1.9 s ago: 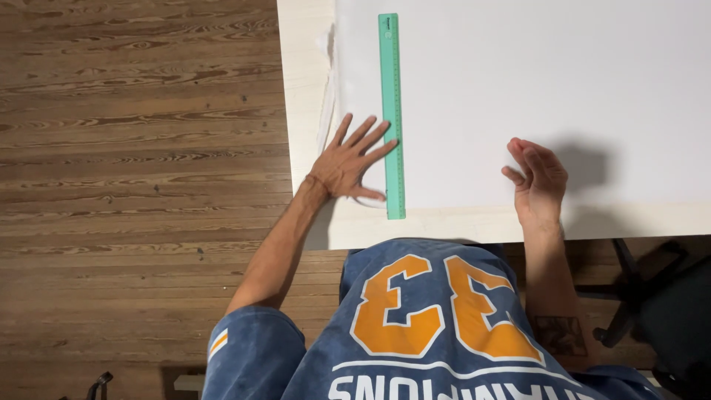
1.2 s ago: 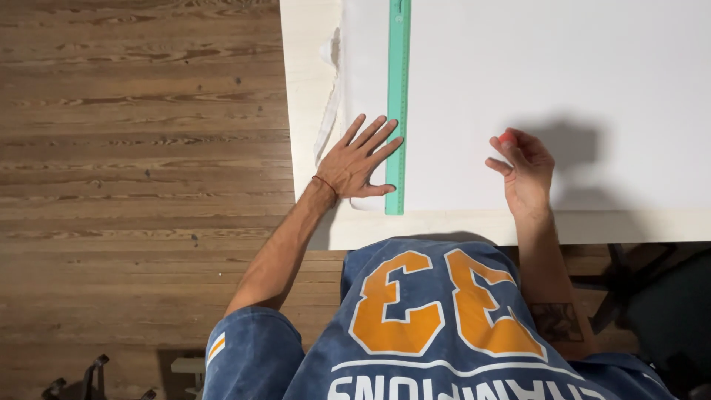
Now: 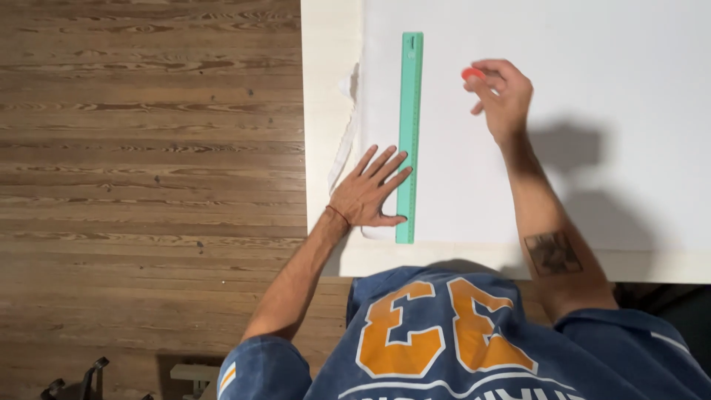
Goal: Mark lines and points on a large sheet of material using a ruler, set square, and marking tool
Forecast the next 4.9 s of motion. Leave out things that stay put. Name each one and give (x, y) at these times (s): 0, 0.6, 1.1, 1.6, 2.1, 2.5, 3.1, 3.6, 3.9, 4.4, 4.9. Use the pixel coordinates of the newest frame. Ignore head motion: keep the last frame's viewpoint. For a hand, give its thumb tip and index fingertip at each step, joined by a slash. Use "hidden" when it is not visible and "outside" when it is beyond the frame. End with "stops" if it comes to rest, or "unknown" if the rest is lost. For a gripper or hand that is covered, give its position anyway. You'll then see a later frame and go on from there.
red tailor's chalk: (473, 74) (432, 35) (430, 37) (430, 36) (430, 36) (431, 37) (432, 31) (428, 24) (429, 24) (426, 24) (424, 20)
right hand: (470, 77)/(472, 69) (429, 33)/(427, 33) (434, 37)/(426, 37) (433, 36)/(426, 37) (434, 37)/(426, 38) (435, 38)/(427, 39) (433, 34)/(427, 33) (431, 23)/(425, 25) (431, 25)/(425, 25) (426, 25)/(421, 26) (430, 21)/(427, 21)

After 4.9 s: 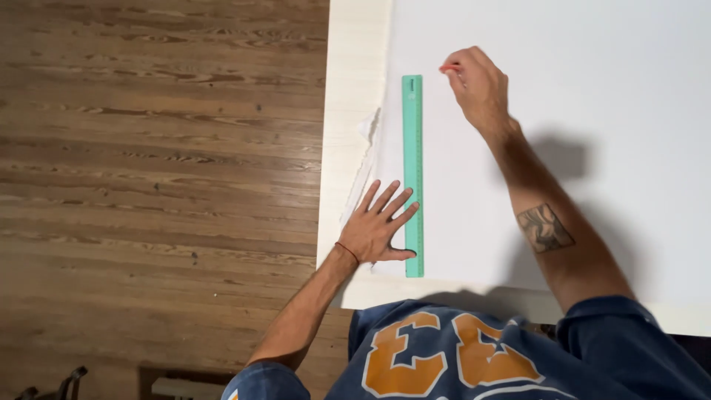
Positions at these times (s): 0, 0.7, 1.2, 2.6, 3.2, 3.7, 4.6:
green plastic ruler: (413, 176) (481, 149) (477, 150) (484, 100) (488, 92) stops
red tailor's chalk: (449, 68) (519, 218) (526, 212) (564, 139) (567, 131) (566, 129) (574, 127)
white fabric scrap strip: (362, 169) (356, 187) (273, 178) hidden hidden hidden hidden
left hand: (418, 258)/(419, 203) (412, 139)/(410, 112) (255, 149)/(252, 145) (493, 162)/(492, 115) (501, 154)/(496, 101) stops
right hand: (454, 69)/(451, 69) (516, 219)/(518, 219) (523, 212)/(524, 212) (566, 143)/(566, 140) (563, 132)/(564, 131) (562, 131)/(564, 130) (571, 126)/(573, 125)

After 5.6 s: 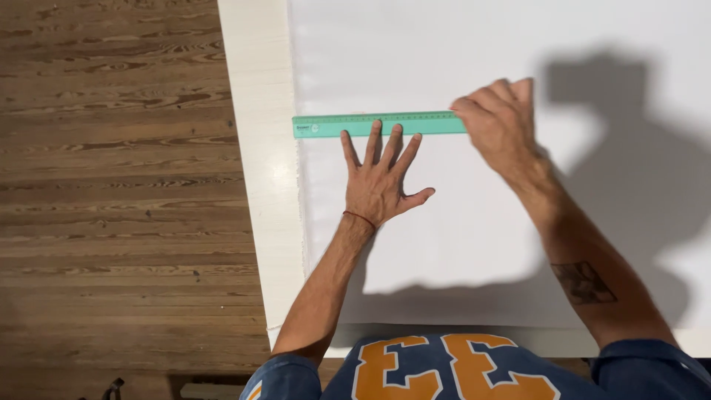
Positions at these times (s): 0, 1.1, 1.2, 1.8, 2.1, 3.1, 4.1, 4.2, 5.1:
green plastic ruler: (413, 123) (479, 145) (518, 144) (567, 126) (566, 122) (564, 121) (591, 139) (627, 147) outside
red tailor's chalk: hidden (506, 279) (546, 279) (710, 251) (695, 243) (637, 103) (569, 284) (616, 286) outside
left hand: (433, 191)/(422, 136) (491, 206)/(477, 156) (526, 206)/(513, 154) (577, 192)/(566, 137) (573, 190)/(566, 134) (576, 189)/(566, 134) (593, 198)/(582, 146) (625, 207)/(613, 153) outside
right hand: (449, 109)/(452, 111) (501, 282)/(499, 273) (544, 284)/(545, 274) (704, 254)/(708, 244) (688, 243)/(693, 232) (639, 106)/(640, 102) (561, 282)/(562, 278) (610, 285)/(615, 280) outside

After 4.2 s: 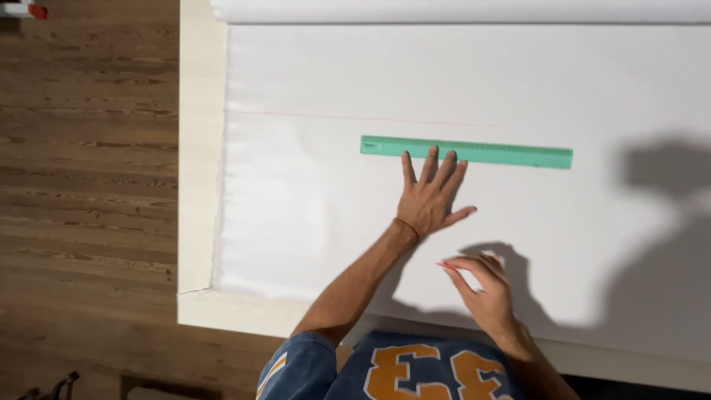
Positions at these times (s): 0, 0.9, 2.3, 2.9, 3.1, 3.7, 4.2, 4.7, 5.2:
green plastic ruler: (467, 152) (565, 144) (562, 141) (562, 141) (562, 141) (627, 162) (666, 149) stops
red tailor's chalk: (446, 266) (670, 232) (590, 132) (481, 126) (428, 147) (687, 285) outside outside outside
left hand: (477, 207)/(466, 160) (563, 206)/(555, 154) (562, 203)/(554, 152) (561, 207)/(548, 161) (552, 210)/(544, 156) (629, 216)/(619, 169) (670, 213)/(661, 160) (672, 215)/(665, 163) (674, 213)/(667, 161)
right hand: (443, 266)/(443, 259) (663, 234)/(673, 219) (594, 133)/(595, 129) (482, 130)/(482, 128) (436, 154)/(433, 155) (686, 287)/(685, 280) outside outside outside

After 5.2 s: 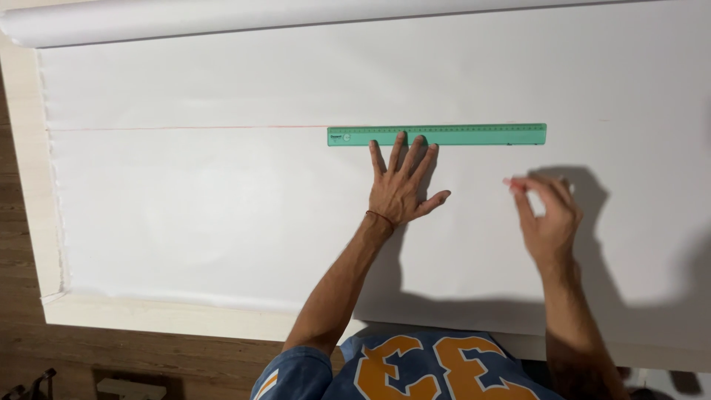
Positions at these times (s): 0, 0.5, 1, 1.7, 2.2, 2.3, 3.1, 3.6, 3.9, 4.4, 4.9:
green plastic ruler: (437, 134) (437, 134) (437, 134) (437, 134) (493, 157) (510, 158) (613, 135) stops
red tailor's chalk: (514, 183) (518, 121) (501, 120) (286, 164) (546, 284) (569, 287) (689, 231) (680, 226) (676, 221) (630, 117) (600, 118)
left hand: (449, 194)/(436, 145) (450, 195)/(435, 146) (450, 195)/(435, 145) (446, 195)/(437, 145) (495, 211)/(488, 168) (516, 211)/(507, 165) (612, 201)/(600, 146) stops
right hand: (512, 183)/(514, 179) (526, 120)/(518, 123) (509, 119)/(500, 123) (293, 167)/(292, 170) (541, 288)/(544, 282) (570, 288)/(574, 285) (691, 237)/(686, 231) (681, 231)/(676, 225) (677, 223)/(671, 216) (628, 121)/(626, 113) (602, 116)/(602, 119)

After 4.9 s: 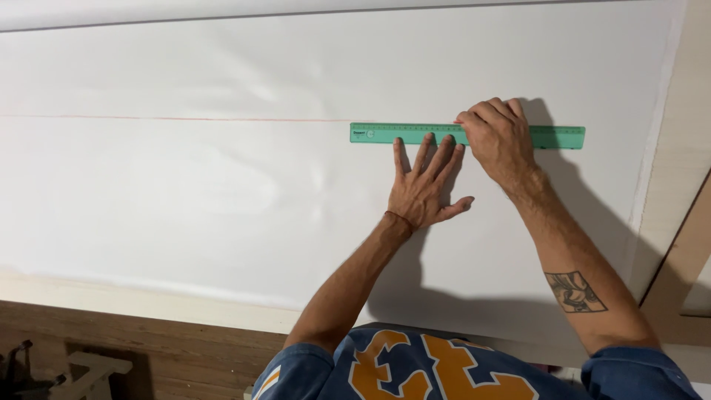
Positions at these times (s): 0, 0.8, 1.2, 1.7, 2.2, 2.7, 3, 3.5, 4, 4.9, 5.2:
red tailor's chalk: (459, 122) (452, 78) (461, 117) (456, 110) (469, 118) (490, 180) (495, 257) (500, 263) (534, 251) (524, 230) (486, 152)
right hand: (460, 120)/(461, 123) (450, 81)/(443, 82) (458, 117)/(456, 113) (454, 115)/(448, 107) (469, 122)/(461, 115) (487, 184)/(485, 177) (496, 256)/(496, 248) (503, 265)/(501, 257) (532, 255)/(530, 244) (521, 233)/(523, 224) (479, 157)/(480, 147)

